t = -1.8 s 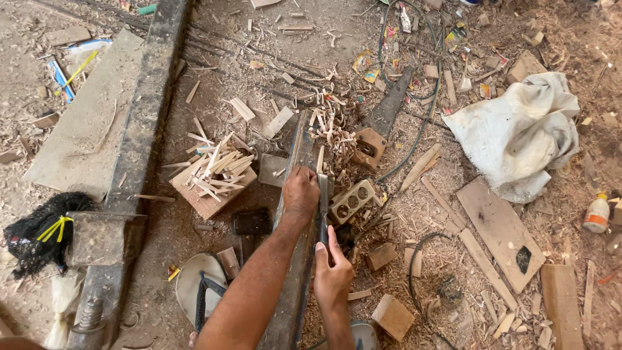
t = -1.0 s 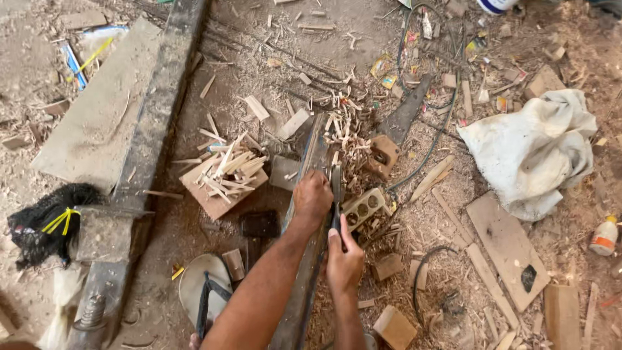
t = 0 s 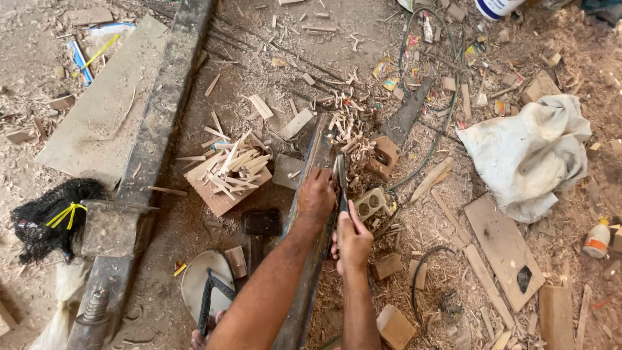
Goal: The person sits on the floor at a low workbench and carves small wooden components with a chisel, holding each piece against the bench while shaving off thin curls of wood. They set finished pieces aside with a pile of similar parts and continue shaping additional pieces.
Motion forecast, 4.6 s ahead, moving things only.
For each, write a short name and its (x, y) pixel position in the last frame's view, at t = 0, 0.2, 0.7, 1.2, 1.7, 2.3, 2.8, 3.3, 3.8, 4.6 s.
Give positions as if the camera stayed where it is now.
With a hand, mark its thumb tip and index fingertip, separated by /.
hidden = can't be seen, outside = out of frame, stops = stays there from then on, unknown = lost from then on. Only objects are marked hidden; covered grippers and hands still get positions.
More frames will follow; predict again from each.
chisel with wooden handle: (343, 204) (353, 213) (340, 218) (339, 215) (343, 221) (344, 205) (344, 213) (345, 204) (336, 221) (340, 217)
right hand: (346, 216)/(347, 203) (356, 231)/(357, 216) (337, 239)/(346, 221) (336, 240)/(347, 223) (341, 239)/(349, 222) (343, 230)/(349, 213) (342, 224)/(349, 209) (343, 221)/(351, 206) (333, 248)/(341, 231) (338, 234)/(346, 218)

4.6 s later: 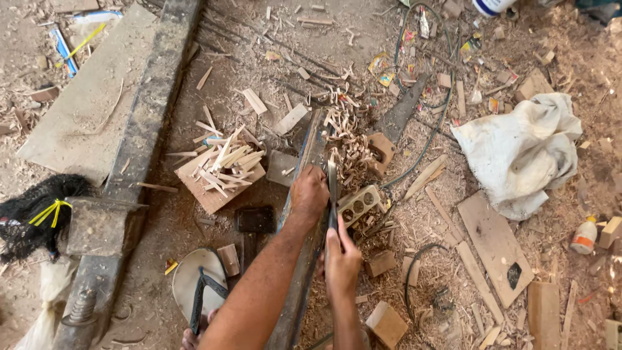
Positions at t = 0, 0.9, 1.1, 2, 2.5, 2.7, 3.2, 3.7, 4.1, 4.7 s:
chisel with wooden handle: (333, 214) (345, 212) (359, 201) (407, 230) (398, 224) (381, 215) (335, 200) (324, 212) (323, 222) (327, 220)
small wooden peg: (328, 165) (323, 159) (287, 143) hidden hidden hidden hidden hidden hidden hidden
small wooden peg: hidden hidden hidden hidden (350, 205) (338, 185) (318, 156) (321, 157) (323, 160) (324, 162)
left hand: (322, 180)/(321, 180) (310, 170)/(310, 166) (282, 162)/(282, 156) (322, 221)/(318, 216) (352, 195)/(349, 197) (341, 183)/(337, 178) (317, 166)/(312, 165) (313, 175)/(311, 177) stops
right hand: (331, 231)/(339, 215) (356, 224)/(347, 203) (368, 221)/(357, 193) (409, 246)/(406, 222) (399, 238)/(398, 220) (381, 227)/(383, 209) (334, 217)/(343, 200) (322, 232)/(331, 216) (321, 237)/(332, 222) (327, 227)/(336, 212)

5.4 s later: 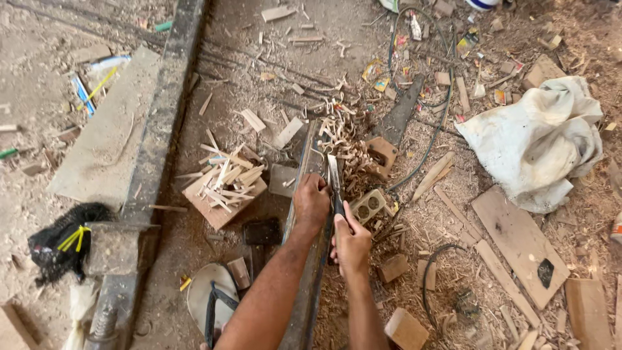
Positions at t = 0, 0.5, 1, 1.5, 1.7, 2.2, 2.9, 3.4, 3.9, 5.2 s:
chisel with wooden handle: (338, 204) (336, 208) (333, 230) (338, 216) (337, 224) (340, 207) (343, 209) (339, 225) (338, 221) (336, 211)
right hand: (339, 224)/(345, 208) (335, 222)/(343, 206) (330, 243)/(343, 224) (336, 239)/(345, 222) (338, 233)/(346, 217) (339, 226)/(346, 210) (343, 223)/(351, 207) (337, 249)/(347, 233) (339, 236)/(347, 219) (333, 229)/(341, 215)

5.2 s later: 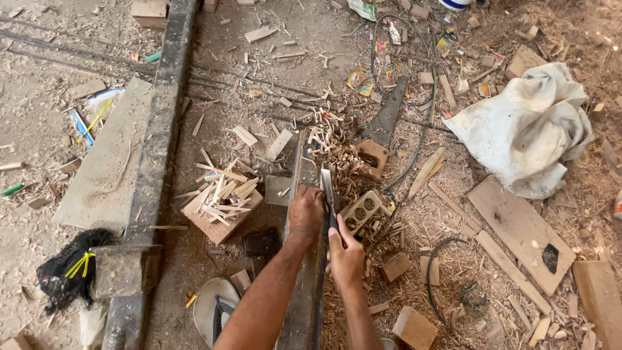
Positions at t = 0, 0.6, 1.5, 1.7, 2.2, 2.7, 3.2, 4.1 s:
chisel with wooden handle: (332, 217) (331, 224) (331, 223) (333, 213) (339, 221) (417, 234) (404, 241) (366, 228)
small wooden peg: (322, 181) (321, 177) (322, 177) (322, 182) (259, 177) hidden hidden hidden
small wooden peg: hidden hidden hidden hidden hidden hidden (362, 243) (295, 179)
left hand: (320, 195)/(318, 195) (318, 197)/(317, 198) (320, 198)/(318, 197) (321, 198)/(320, 193) (262, 192)/(256, 189) (339, 242)/(338, 240) (355, 253)/(353, 251) (292, 176)/(286, 164)
right hand: (331, 235)/(338, 221) (332, 249)/(339, 233) (330, 237)/(337, 221) (343, 225)/(339, 214) (342, 235)/(344, 218) (416, 249)/(422, 234) (403, 254)/(409, 241) (366, 239)/(373, 226)

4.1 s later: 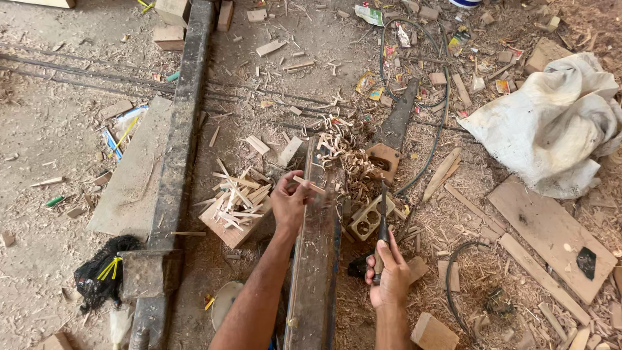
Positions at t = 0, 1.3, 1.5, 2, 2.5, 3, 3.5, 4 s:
chisel with wooden handle: (382, 232) (346, 242) (346, 233) (348, 232) (351, 222) (346, 209) (357, 218) (346, 241)
small wooden peg: (309, 185) (336, 182) (335, 181) (339, 180) (337, 184) (334, 178) (335, 180) (335, 183)
left hand: (306, 183)/(300, 170) (329, 200)/(328, 200) (334, 201)/(328, 202) (336, 202)/(332, 202) (337, 198)/(332, 196) (335, 191)/(331, 191) (339, 190)/(335, 192) (332, 200)/(332, 203)
right hand: (382, 244)/(389, 231) (344, 258)/(356, 240) (346, 257)/(356, 240) (348, 245)/(356, 228) (350, 241)/(358, 224) (347, 227)/(354, 212) (357, 233)/(362, 216) (346, 254)/(354, 236)

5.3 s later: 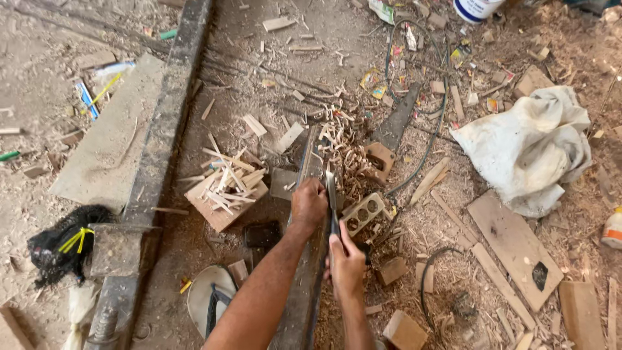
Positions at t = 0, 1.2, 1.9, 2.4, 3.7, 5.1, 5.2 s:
chisel with wooden handle: (334, 221) (336, 220) (338, 211) (338, 219) (329, 222) (462, 247) (460, 254)
left hand: (322, 192)/(321, 194) (326, 193)/(322, 195) (328, 193)/(327, 194) (326, 193)/(324, 191) (319, 195)/(319, 196) (331, 214)/(335, 212) (338, 225)/(337, 221)
right hand: (332, 231)/(339, 216) (334, 238)/(343, 222) (337, 235)/(345, 219) (335, 230)/(343, 213) (327, 246)/(333, 230) (463, 269)/(470, 246) (460, 274)/(468, 252)

